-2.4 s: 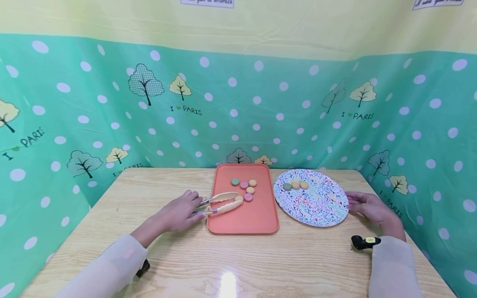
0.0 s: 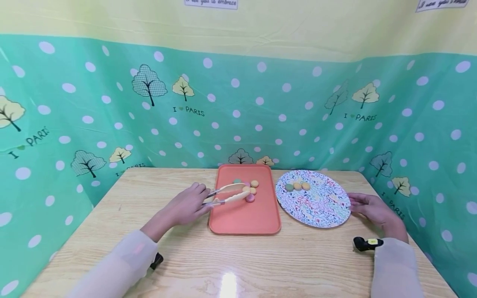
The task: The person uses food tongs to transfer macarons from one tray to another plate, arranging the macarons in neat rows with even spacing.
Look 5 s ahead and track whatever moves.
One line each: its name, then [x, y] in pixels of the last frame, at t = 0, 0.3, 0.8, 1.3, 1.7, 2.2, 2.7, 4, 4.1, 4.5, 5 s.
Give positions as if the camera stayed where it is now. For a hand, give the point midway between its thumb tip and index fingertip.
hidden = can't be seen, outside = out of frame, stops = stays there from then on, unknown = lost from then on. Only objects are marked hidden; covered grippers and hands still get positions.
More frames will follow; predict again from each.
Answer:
cream-tipped food tongs: [223, 195] [232, 192] [249, 189] [266, 186] [274, 187] [276, 187] [276, 192] [247, 177] [243, 178] [229, 179] [220, 184]
yellow macaron: [246, 190] [255, 185] [273, 182] [290, 181] [296, 181] [298, 182] [293, 190] [292, 194] stops
left hand: [208, 202] [219, 197] [238, 195] [254, 195] [260, 194] [263, 194] [261, 199] [237, 184] [233, 182] [221, 186] [211, 191]

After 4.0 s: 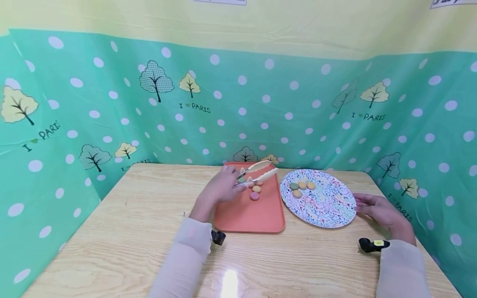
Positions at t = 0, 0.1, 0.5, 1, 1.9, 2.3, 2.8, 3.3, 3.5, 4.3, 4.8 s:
cream-tipped food tongs: [252, 175] [248, 176] [234, 177] [225, 182] [223, 185] [223, 185] [221, 184] [220, 184] [220, 183] [232, 171] [244, 175]
green macaron: [241, 179] [241, 179] [241, 179] [241, 179] [241, 179] [241, 179] [239, 179] [239, 179] [238, 177] [250, 160] [262, 164]
left hand: [242, 182] [237, 180] [226, 183] [215, 188] [213, 190] [215, 190] [211, 191] [211, 191] [211, 190] [221, 176] [234, 179]

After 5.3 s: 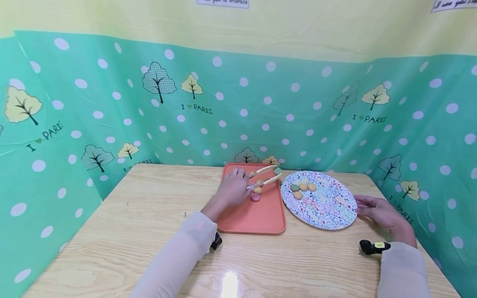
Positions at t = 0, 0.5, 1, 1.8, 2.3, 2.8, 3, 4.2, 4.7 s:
cream-tipped food tongs: [259, 178] [272, 182] [284, 186] [288, 194] [287, 191] [269, 183] [258, 185] [230, 202] [230, 202]
green macaron: [277, 171] [291, 175] [304, 182] [307, 193] stops
left hand: [248, 183] [261, 189] [272, 191] [278, 198] [277, 195] [257, 190] [248, 191] [218, 208] [218, 209]

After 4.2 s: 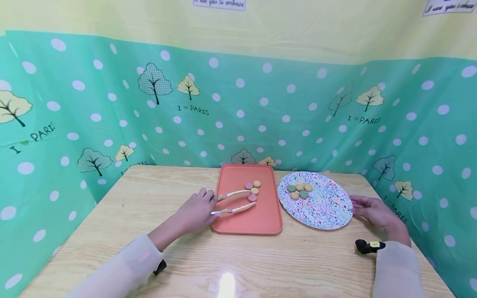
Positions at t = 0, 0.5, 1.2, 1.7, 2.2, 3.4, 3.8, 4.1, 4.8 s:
cream-tipped food tongs: [227, 203] [227, 203] [229, 203] [233, 201] [243, 196] [279, 191] [289, 190] [293, 192] [293, 195]
pink macaron: [252, 198] [252, 198] [253, 197] [256, 195] [267, 190] [301, 187] [310, 186] [313, 189] [313, 193]
left hand: [215, 209] [215, 210] [218, 209] [221, 207] [232, 201] [269, 195] [278, 195] [282, 198] [282, 203]

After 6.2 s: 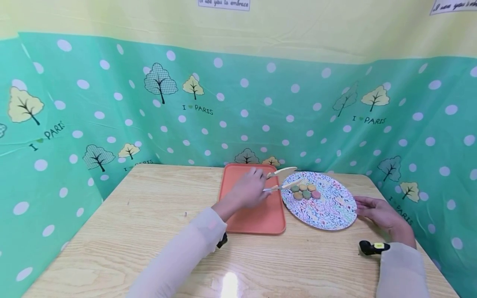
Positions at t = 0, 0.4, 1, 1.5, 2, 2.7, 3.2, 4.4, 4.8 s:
cream-tipped food tongs: [276, 181] [260, 181] [239, 183] [230, 188] [230, 190] [231, 190] [238, 185] [270, 195] [276, 201]
pink macaron: [252, 185] [252, 185] [252, 185] [252, 185] [252, 185] [253, 184] [260, 177] [293, 191] [299, 197]
left hand: [267, 187] [250, 187] [229, 188] [220, 193] [221, 197] [222, 197] [230, 190] [260, 200] [266, 204]

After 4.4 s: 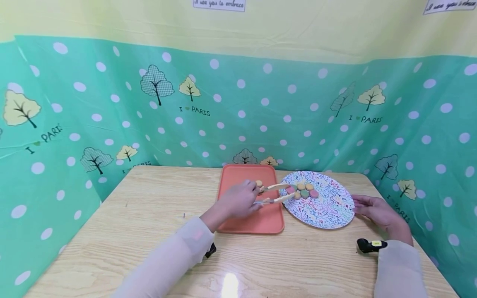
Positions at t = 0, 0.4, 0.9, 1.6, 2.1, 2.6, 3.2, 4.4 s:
cream-tipped food tongs: [268, 195] [274, 201] [276, 202] [274, 199] [257, 194] [245, 194] [236, 196] [239, 194]
pink macaron: [291, 190] [297, 197] [299, 200] stops
left hand: [258, 200] [264, 205] [266, 206] [264, 204] [249, 199] [235, 200] [225, 202] [230, 200]

